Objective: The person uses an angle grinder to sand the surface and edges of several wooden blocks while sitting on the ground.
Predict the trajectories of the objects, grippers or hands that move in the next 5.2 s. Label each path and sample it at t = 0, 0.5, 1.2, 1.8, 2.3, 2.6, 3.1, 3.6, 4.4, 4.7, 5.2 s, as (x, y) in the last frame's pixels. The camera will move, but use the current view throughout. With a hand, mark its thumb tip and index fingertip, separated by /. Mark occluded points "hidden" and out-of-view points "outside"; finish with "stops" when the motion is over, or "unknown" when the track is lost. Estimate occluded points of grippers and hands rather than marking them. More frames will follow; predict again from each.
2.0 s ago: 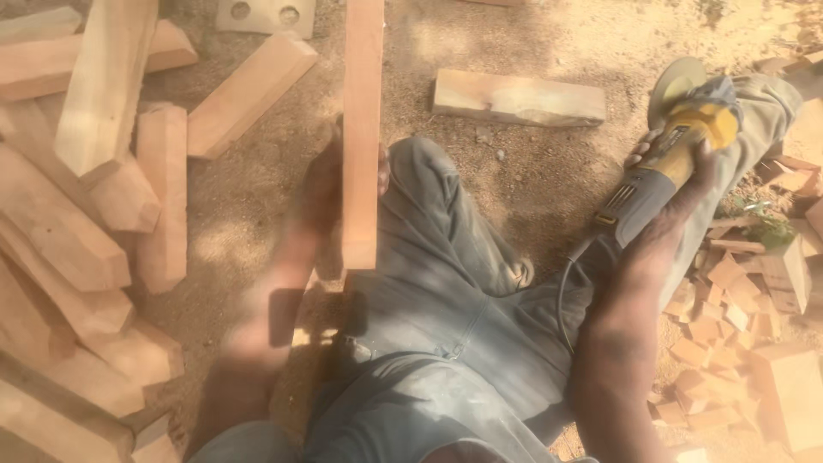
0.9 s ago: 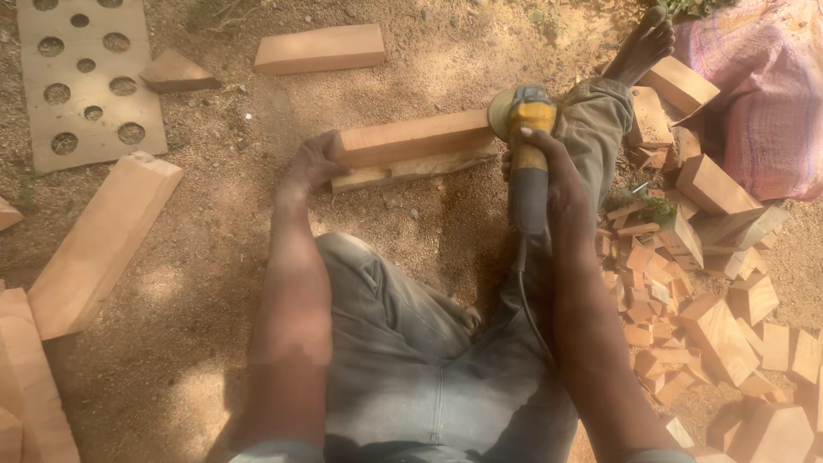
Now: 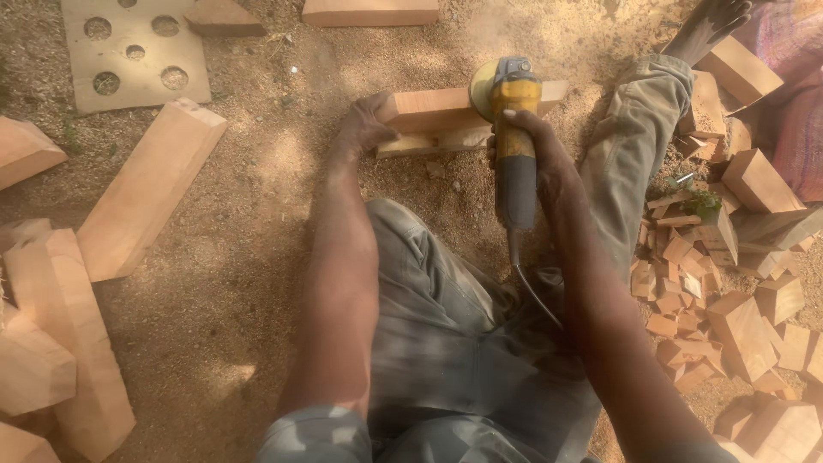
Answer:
yellow and grey angle grinder: (514, 135) (449, 147) (582, 135) (457, 147) (502, 142) (540, 146) (581, 176) (578, 175) (523, 154) (490, 159) (491, 159)
long wooden block with pointed end: (469, 107) (477, 110) (471, 110) (480, 117) (477, 116) (462, 119) (461, 105) (436, 119) (457, 130) (449, 131) (450, 131)
left hand: (401, 137)/(399, 111) (406, 138)/(402, 107) (391, 137)/(391, 114) (403, 144)/(398, 114) (400, 145)/(399, 120) (394, 148)/(392, 119) (388, 147)/(376, 120) (394, 143)/(358, 99) (401, 173)/(402, 104) (382, 137)/(401, 109) (386, 140)/(399, 113)
right hand: (507, 115)/(494, 125) (441, 128)/(433, 137) (585, 110)/(570, 115) (448, 125)/(440, 131) (494, 117)/(489, 123) (539, 119)/(525, 126) (585, 160)/(572, 152) (584, 162)/(561, 158) (516, 140)/(506, 139) (486, 148)/(477, 149) (486, 146)/(476, 151)

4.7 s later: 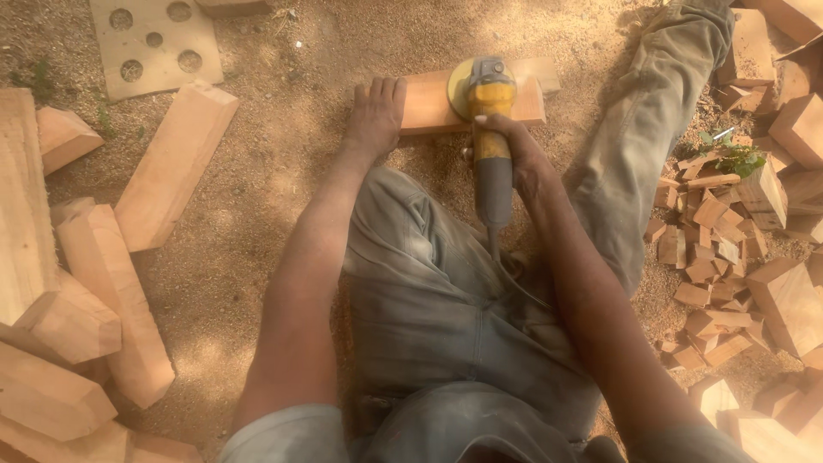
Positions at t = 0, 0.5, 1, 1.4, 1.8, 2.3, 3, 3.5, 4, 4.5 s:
yellow and grey angle grinder: (490, 132) (492, 133) (533, 127) (542, 140) (499, 154) (510, 144) (563, 150) (577, 127) (491, 93) (548, 91)
long wooden block with pointed end: (453, 103) (453, 103) (455, 101) (456, 102) (455, 106) (454, 97) (451, 70) (468, 82) (449, 79) (463, 75)
left hand: (383, 114)/(400, 82) (387, 117)/(398, 88) (386, 122)/(394, 88) (384, 122)/(395, 88) (384, 123)/(395, 90) (386, 112)/(393, 83) (439, 126)/(389, 95) (421, 117)/(419, 29) (409, 123)/(396, 64) (394, 105)/(400, 56)
right hand: (482, 123)/(479, 121) (482, 120)/(479, 123) (523, 110)/(518, 112) (530, 123)/(525, 124) (494, 145)/(491, 143) (500, 134)/(497, 133) (566, 131)/(560, 126) (579, 110)/(564, 107) (481, 77)/(483, 82) (536, 67)/(533, 75)

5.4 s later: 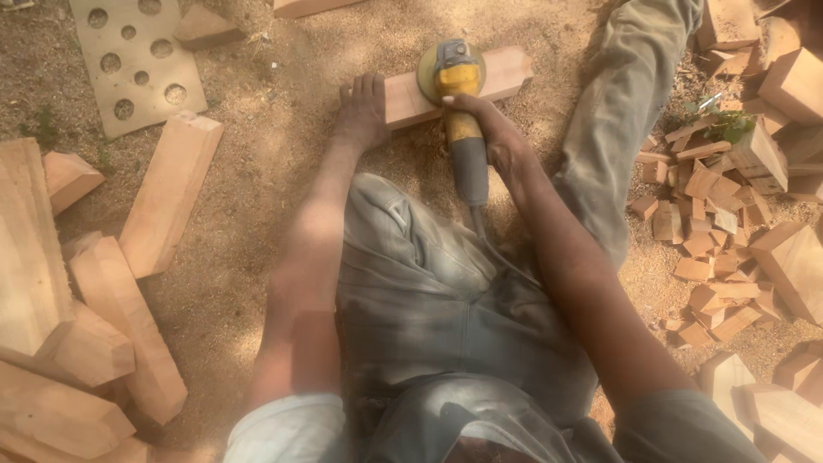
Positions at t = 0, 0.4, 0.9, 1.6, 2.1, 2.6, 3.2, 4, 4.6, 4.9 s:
yellow and grey angle grinder: (460, 116) (527, 109) (555, 147) (571, 139) (559, 124) (483, 113) (380, 128) (480, 121) (523, 118) (492, 116)
long wooden block with pointed end: (444, 90) (443, 96) (443, 96) (433, 103) (434, 102) (434, 89) (442, 87) (414, 102) (426, 100) (425, 102)
left hand: (381, 127)/(379, 78) (382, 130)/(380, 88) (403, 151)/(372, 110) (403, 148)/(385, 136) (373, 135)/(356, 101) (382, 129)/(363, 93) (384, 120)/(374, 99) (367, 133)/(352, 116) stops
right hand: (452, 102)/(456, 104) (516, 87)/(515, 91) (554, 129)/(550, 118) (583, 121)/(556, 107) (558, 100)/(545, 100) (473, 90)/(472, 97) (361, 110)/(367, 115) (473, 94)/(470, 103) (523, 91)/(515, 91) (494, 88)/(489, 89)

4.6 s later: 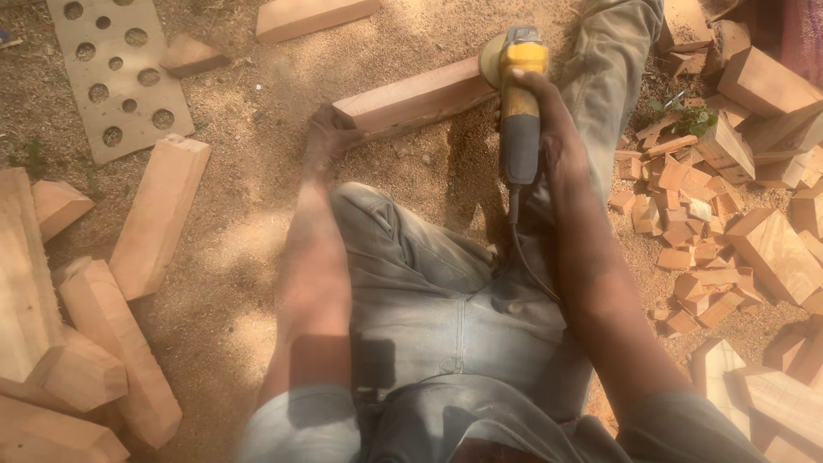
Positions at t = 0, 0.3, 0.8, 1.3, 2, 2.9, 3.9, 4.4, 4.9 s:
yellow and grey angle grinder: (519, 100) (490, 102) (537, 109) (559, 123) (457, 96) (517, 85) (463, 122) (500, 99) (522, 125)
left hand: (369, 134)/(351, 119) (371, 136)/(351, 120) (370, 141)/(353, 121) (372, 169)/(360, 114) (377, 137)/(368, 93) (371, 143)/(362, 105) (373, 145)/(370, 104) (383, 148)/(366, 103) (391, 149)/(363, 102)
right hand: (518, 71)/(509, 77) (490, 71)/(484, 78) (538, 81)/(523, 87) (559, 103)/(545, 97) (447, 86)/(454, 88) (501, 64)/(501, 72) (450, 113)/(455, 114) (491, 75)/(490, 81) (514, 108)/(513, 103)

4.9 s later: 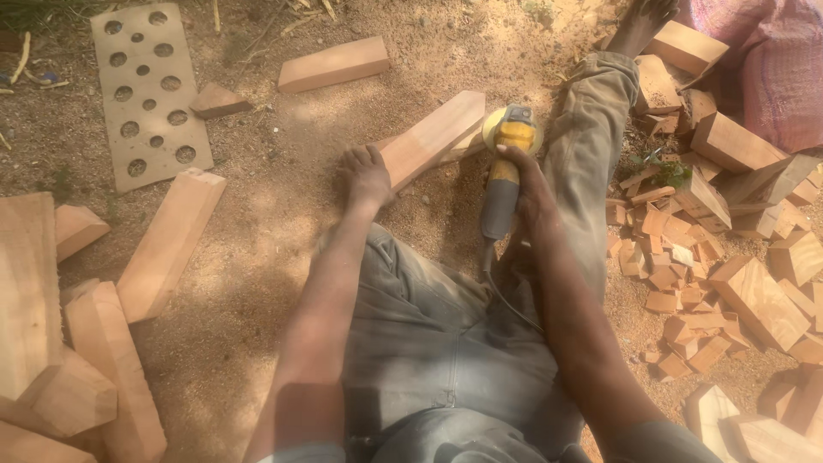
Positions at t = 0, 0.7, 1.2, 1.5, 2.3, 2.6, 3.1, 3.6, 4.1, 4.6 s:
yellow and grey angle grinder: (507, 167) (543, 154) (472, 140) (453, 140) (497, 109) (477, 146) (501, 125) (504, 128) (453, 136) (502, 148)
long wooden block with pointed end: (426, 140) (446, 152) (429, 133) (421, 134) (430, 123) (429, 127) (432, 122) (434, 127) (423, 127) (430, 123)
left hand: (389, 189)/(365, 147) (415, 175)/(402, 123) (383, 178)/(381, 138) (373, 170)/(376, 134) (377, 166)/(376, 133) (379, 166)/(380, 134) (382, 169)/(378, 132) (382, 166)/(379, 137) stops
right hand: (499, 151)/(499, 149) (543, 133)/(529, 135) (461, 125)/(460, 135) (443, 122)/(447, 132) (484, 86)/(484, 96) (464, 134)/(465, 142) (487, 108)/(492, 115) (493, 104)/(492, 113) (444, 121)/(447, 129) (496, 131)/(491, 137)

